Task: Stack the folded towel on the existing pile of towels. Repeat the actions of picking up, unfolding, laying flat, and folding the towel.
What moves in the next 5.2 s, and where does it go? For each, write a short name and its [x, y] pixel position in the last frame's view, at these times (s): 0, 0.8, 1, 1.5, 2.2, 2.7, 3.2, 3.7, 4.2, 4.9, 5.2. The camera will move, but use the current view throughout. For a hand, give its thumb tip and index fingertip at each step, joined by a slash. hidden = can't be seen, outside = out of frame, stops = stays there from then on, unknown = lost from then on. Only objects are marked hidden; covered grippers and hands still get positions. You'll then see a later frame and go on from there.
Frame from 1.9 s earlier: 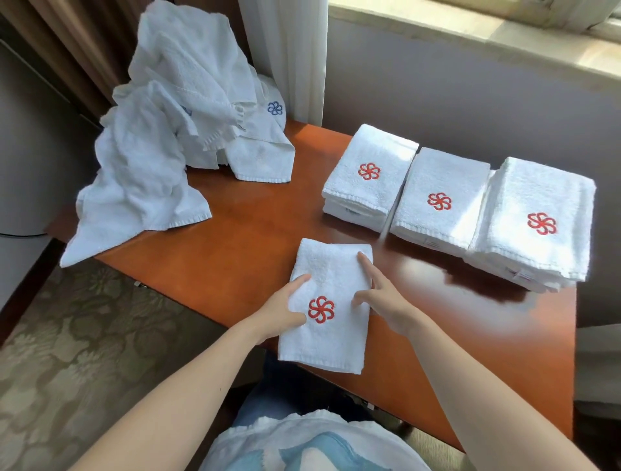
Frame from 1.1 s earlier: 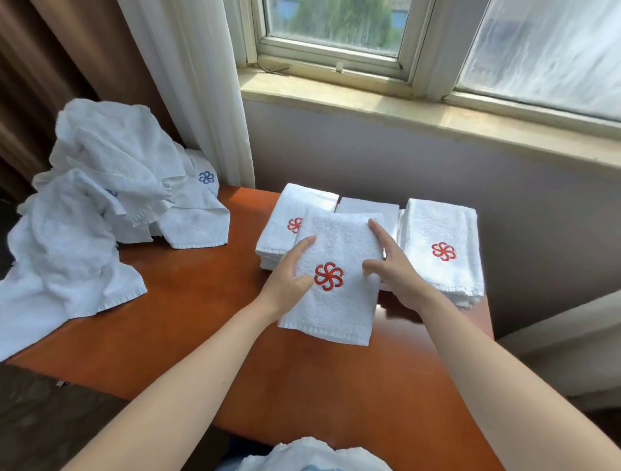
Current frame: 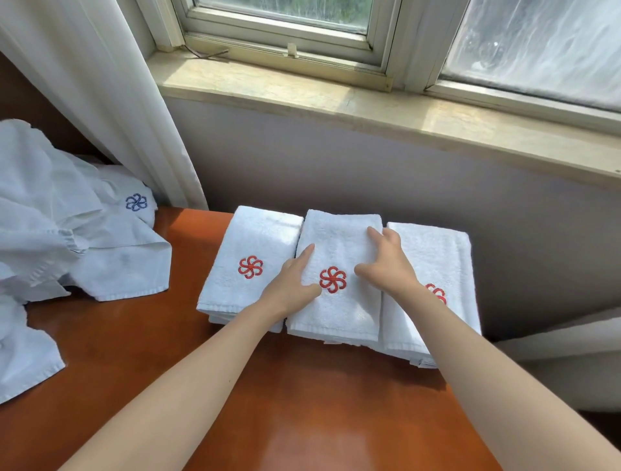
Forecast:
white towel with red flower: [35, 359] [35, 359] [35, 359] [35, 359] [35, 359] [35, 359] [19, 369] [26, 378] [99, 416] outside outside
left hand: [318, 282]/[311, 242] [346, 276]/[331, 229] [330, 311]/[326, 249] [317, 325]/[310, 276] [89, 400]/[69, 349] outside outside/[14, 373] outside/[16, 339] [78, 372]/[74, 376] outside outside
right hand: [360, 266]/[370, 228] [351, 262]/[350, 226] [346, 282]/[351, 240] [349, 310]/[342, 280] [131, 372]/[116, 329] [14, 380]/[19, 345] [8, 385]/[12, 379] [41, 365]/[22, 370] [68, 347]/[72, 352] outside outside

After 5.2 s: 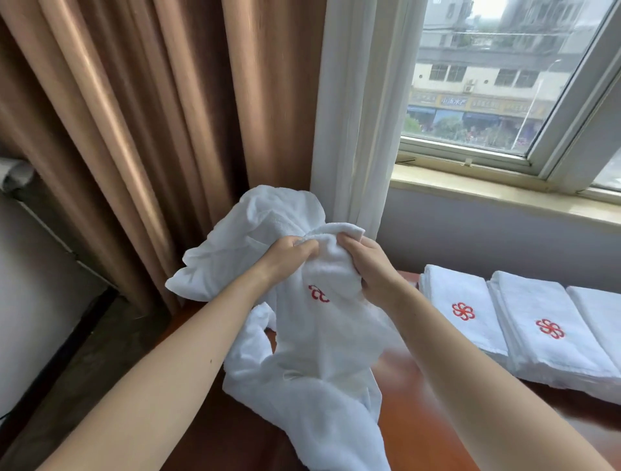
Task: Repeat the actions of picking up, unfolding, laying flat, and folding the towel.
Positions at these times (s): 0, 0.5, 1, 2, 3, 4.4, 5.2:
white towel with red flower: [333, 311] [331, 331] [322, 308] [326, 299] [337, 304] [475, 352] outside
left hand: [317, 250]/[305, 255] [332, 237]/[328, 257] [302, 202]/[315, 204] [315, 197]/[321, 212] [345, 225]/[346, 216] [481, 249]/[501, 237] [528, 408]/[522, 409]
right hand: [337, 239]/[321, 239] [318, 262]/[310, 263] [322, 256]/[331, 266] [340, 229]/[332, 227] [341, 195]/[344, 216] [522, 298]/[494, 284] outside

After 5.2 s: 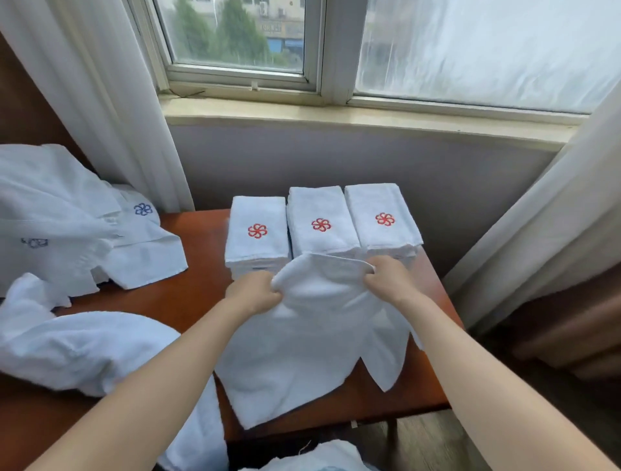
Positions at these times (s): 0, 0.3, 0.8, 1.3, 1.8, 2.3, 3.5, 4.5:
white towel with red flower: [310, 330] [320, 362] [317, 342] [312, 338] [332, 352] [350, 339] [335, 341] [305, 331]
left hand: [274, 293]/[272, 296] [274, 350]/[262, 340] [308, 302]/[314, 281] [383, 344]/[406, 331] [414, 298]/[405, 315] [405, 269]/[406, 280] [299, 295]/[299, 278] [180, 350]/[190, 330]
right hand: [374, 276]/[372, 281] [369, 329]/[373, 337] [384, 287]/[376, 276] [418, 345]/[410, 332] [436, 329]/[428, 330] [466, 310]/[467, 306] [333, 294]/[323, 295] [219, 336]/[226, 322]

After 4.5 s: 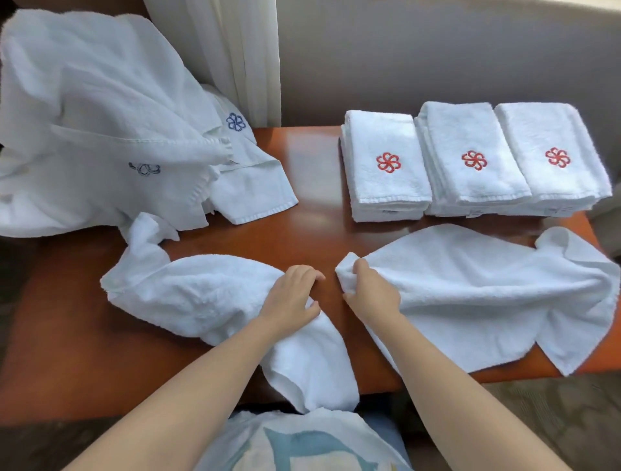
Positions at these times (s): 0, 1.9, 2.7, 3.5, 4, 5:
white towel with red flower: [471, 296] [507, 315] [489, 321] [469, 301] [477, 292] [440, 298]
crumpled white towel: [233, 301] [233, 301] [233, 301] [233, 301] [233, 301] [201, 293]
left hand: [315, 298]/[321, 277] [425, 270]/[442, 285] [385, 244]/[391, 244] [349, 241]/[357, 237] [341, 302]/[345, 290] [284, 308]/[287, 297]
right hand: [353, 286]/[357, 271] [442, 277]/[448, 274] [449, 256]/[440, 254] [442, 255]/[431, 243] [399, 292]/[382, 281] [344, 316]/[345, 315]

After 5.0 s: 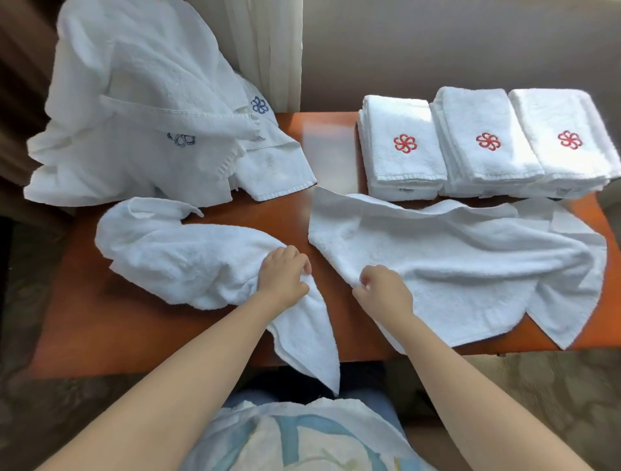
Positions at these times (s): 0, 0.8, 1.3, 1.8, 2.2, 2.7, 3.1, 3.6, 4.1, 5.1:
white towel with red flower: [456, 267] [451, 270] [409, 277] [408, 272] [428, 269] [449, 281] [446, 276] [438, 280] [451, 276] [465, 289]
crumpled white towel: [223, 267] [210, 278] stops
left hand: [305, 278]/[308, 268] [353, 250]/[347, 253] [336, 277]/[329, 276] [481, 329]/[482, 315] [485, 315]/[485, 311] [529, 270]/[526, 272] [520, 241]/[520, 224] [512, 229]/[508, 200] [514, 214]/[508, 213] [532, 243]/[528, 241]
right hand: [363, 286]/[363, 286] [383, 250]/[373, 249] [390, 287]/[374, 279] [504, 321]/[500, 309] [538, 321]/[523, 317] [588, 296]/[590, 304] [561, 248]/[563, 224] [550, 238]/[550, 231] [580, 226]/[572, 223] [612, 232]/[597, 224]

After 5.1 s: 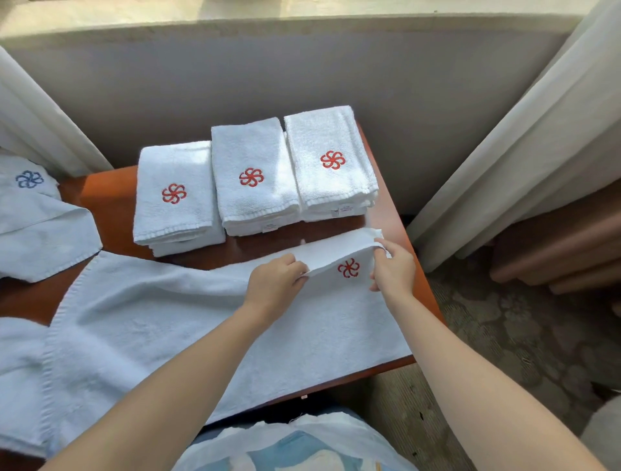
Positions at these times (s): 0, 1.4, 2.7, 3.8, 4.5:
white towel with red flower: [233, 340] [226, 344] [185, 346] [129, 377] [165, 347]
left hand: [303, 274]/[302, 271] [321, 302]/[320, 299] [138, 288]/[159, 265] [92, 345]/[94, 343] [155, 341]/[147, 303]
right hand: [381, 245]/[374, 237] [384, 291]/[379, 283] [194, 302]/[198, 278] [188, 333]/[175, 335] [201, 324]/[226, 281]

